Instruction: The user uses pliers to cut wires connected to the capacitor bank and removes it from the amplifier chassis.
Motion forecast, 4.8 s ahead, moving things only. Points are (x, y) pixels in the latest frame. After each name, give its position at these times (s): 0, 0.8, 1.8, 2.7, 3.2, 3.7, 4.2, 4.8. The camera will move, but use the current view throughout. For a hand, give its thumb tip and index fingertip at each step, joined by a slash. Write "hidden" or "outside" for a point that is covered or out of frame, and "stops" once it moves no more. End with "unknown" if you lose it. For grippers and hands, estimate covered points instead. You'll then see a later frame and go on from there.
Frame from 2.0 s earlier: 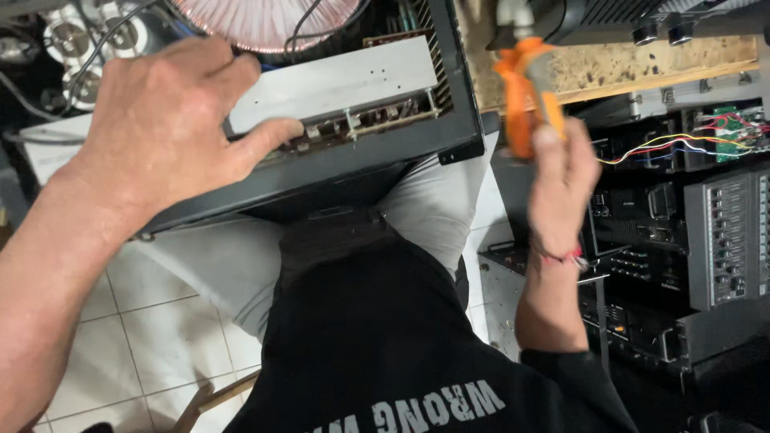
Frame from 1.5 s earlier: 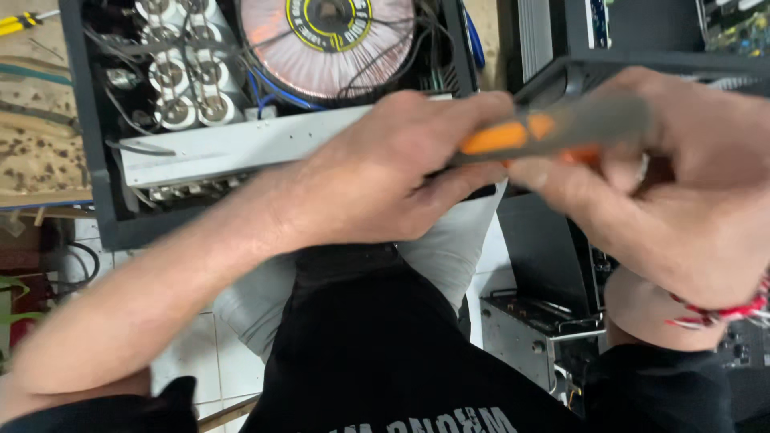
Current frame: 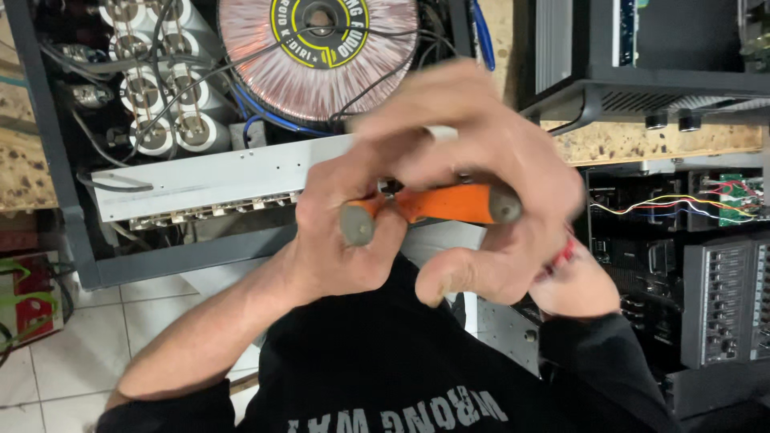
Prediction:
orange and grey pliers: (423, 207) (386, 215) (451, 175) (463, 155) (551, 181) (551, 186) (483, 158) (455, 205)
left hand: (382, 200)/(409, 180) (277, 191)/(276, 129) (304, 194)/(306, 138) (320, 180)/(331, 168) (381, 204)/(355, 144) (317, 209)/(398, 208) (341, 178)/(372, 171) (340, 181)/(371, 175)
right hand: (428, 285)/(401, 177) (349, 280)/(277, 231) (467, 157)/(495, 133) (546, 160)/(555, 132) (637, 200)/(652, 159) (623, 199)/(616, 149) (563, 184)/(528, 167) (510, 220)/(498, 231)

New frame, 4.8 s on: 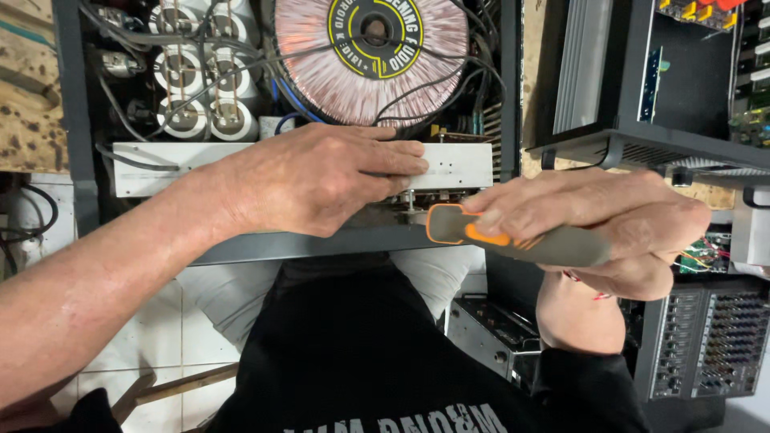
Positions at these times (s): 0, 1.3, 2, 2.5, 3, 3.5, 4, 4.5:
orange and grey pliers: (505, 233) (498, 219) (539, 199) (507, 245) (480, 244) (483, 230) (497, 226) (485, 210)
left hand: (374, 191)/(405, 189) (374, 189)/(403, 186) (378, 190)/(407, 184) (376, 182)/(386, 187) (372, 187)/(407, 191) (374, 193)/(398, 186) (374, 185)/(389, 187) (373, 186)/(384, 198)
right hand: (563, 257)/(545, 265) (580, 221)/(533, 250) (573, 232)/(519, 234) (533, 249)/(488, 267) (515, 258)/(483, 280) (550, 224)/(454, 260) (528, 242)/(482, 251) (583, 220)/(476, 250)

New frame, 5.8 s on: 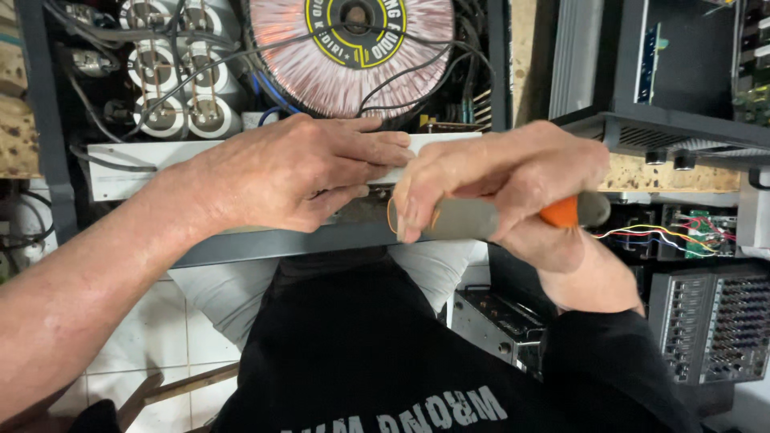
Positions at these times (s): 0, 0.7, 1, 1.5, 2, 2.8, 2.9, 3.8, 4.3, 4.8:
orange and grey pliers: (475, 216) (448, 221) (497, 218) (508, 215) (472, 173) (430, 126) (411, 126) (440, 132) (403, 159) (428, 161)
left hand: (360, 187)/(391, 184) (351, 208)/(372, 195) (364, 188)/(381, 183) (425, 228)/(415, 199) (400, 208)/(384, 196) (430, 165)/(423, 164) (435, 173)/(418, 188) (384, 216)/(355, 121) (245, 228)/(275, 188) (304, 156)/(315, 125)
right hand: (559, 239)/(498, 239) (419, 234)/(370, 260) (529, 218)/(526, 207) (513, 195)/(504, 217) (490, 199)/(443, 167) (464, 81)/(487, 90) (388, 234)/(421, 149) (495, 64)/(407, 159) (399, 187)/(369, 182) (439, 212)/(399, 190)

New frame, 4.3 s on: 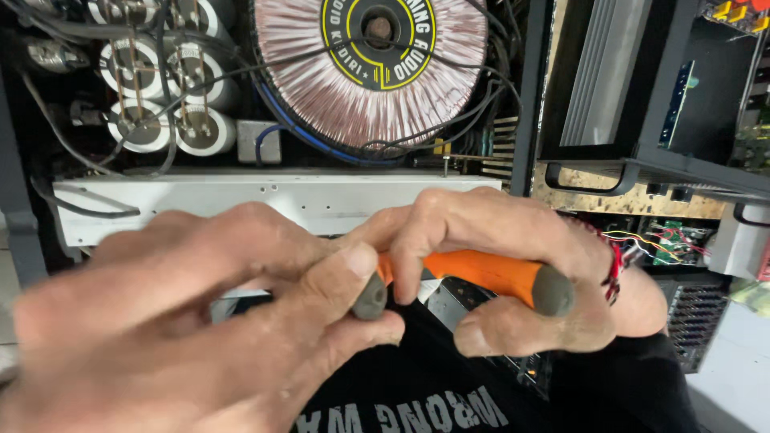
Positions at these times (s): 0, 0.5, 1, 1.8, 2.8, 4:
orange and grey pliers: (451, 272) (478, 275) (384, 297) (451, 254) (501, 320) (422, 303)
left hand: (261, 337)/(294, 278) (330, 240)/(341, 195) (207, 196)/(216, 163) (235, 166)/(231, 138) (242, 179)/(231, 141) (245, 190)/(238, 155)
right hand: (454, 332)/(409, 295) (482, 327)/(436, 289) (403, 326)/(413, 316) (442, 292)/(403, 292) (489, 325)/(506, 337) (393, 326)/(382, 325)

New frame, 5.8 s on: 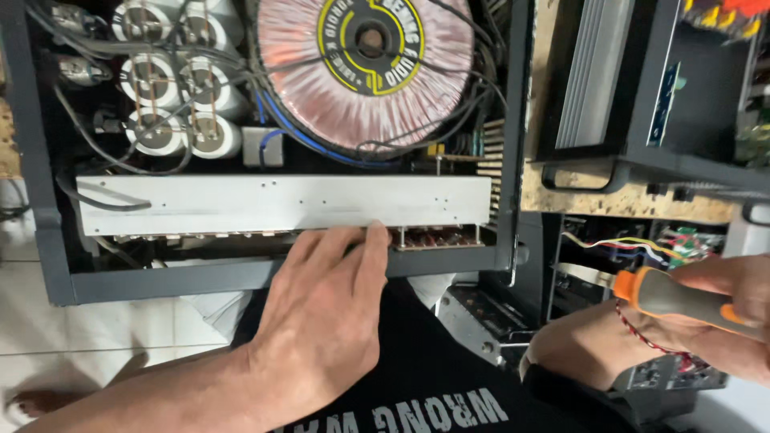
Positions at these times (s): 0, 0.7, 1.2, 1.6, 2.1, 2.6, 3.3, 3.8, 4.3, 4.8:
orange and grey pliers: (686, 303) (664, 254) (653, 249) (644, 253) (656, 225) (575, 99) hidden hidden hidden hidden
left hand: (356, 297)/(378, 222) (366, 226)/(451, 210) (376, 236)/(462, 222) (386, 225)/(468, 224) (399, 224)/(481, 230) (425, 220)/(479, 225) (391, 212)/(445, 193) (356, 209)/(390, 189) stops
right hand: (766, 327)/outside (705, 289)/(688, 279) (689, 287)/(674, 277) (655, 293)/(654, 283) (667, 251)/(668, 238) (574, 93)/(563, 77) (553, 18)/(550, 31) (451, 223)/(402, 234) (460, 239)/(404, 232) (462, 253)/(422, 224)

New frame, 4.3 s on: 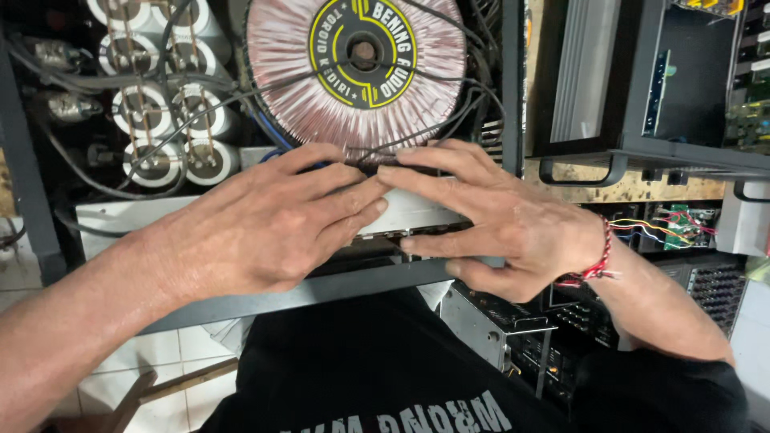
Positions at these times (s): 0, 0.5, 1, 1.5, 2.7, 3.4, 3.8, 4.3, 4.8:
left hand: (352, 226)/(379, 204) (347, 224)/(376, 203) (350, 221)/(376, 202) (347, 223)/(379, 200) (356, 232)/(373, 193) stops
right hand: (454, 249)/(397, 249) (456, 267)/(414, 241) (429, 291)/(391, 261) (454, 287)/(417, 262) (459, 301)/(395, 261) (466, 317)/(398, 269) (481, 313)/(404, 269) (462, 323)/(387, 266) (497, 329)/(400, 271)

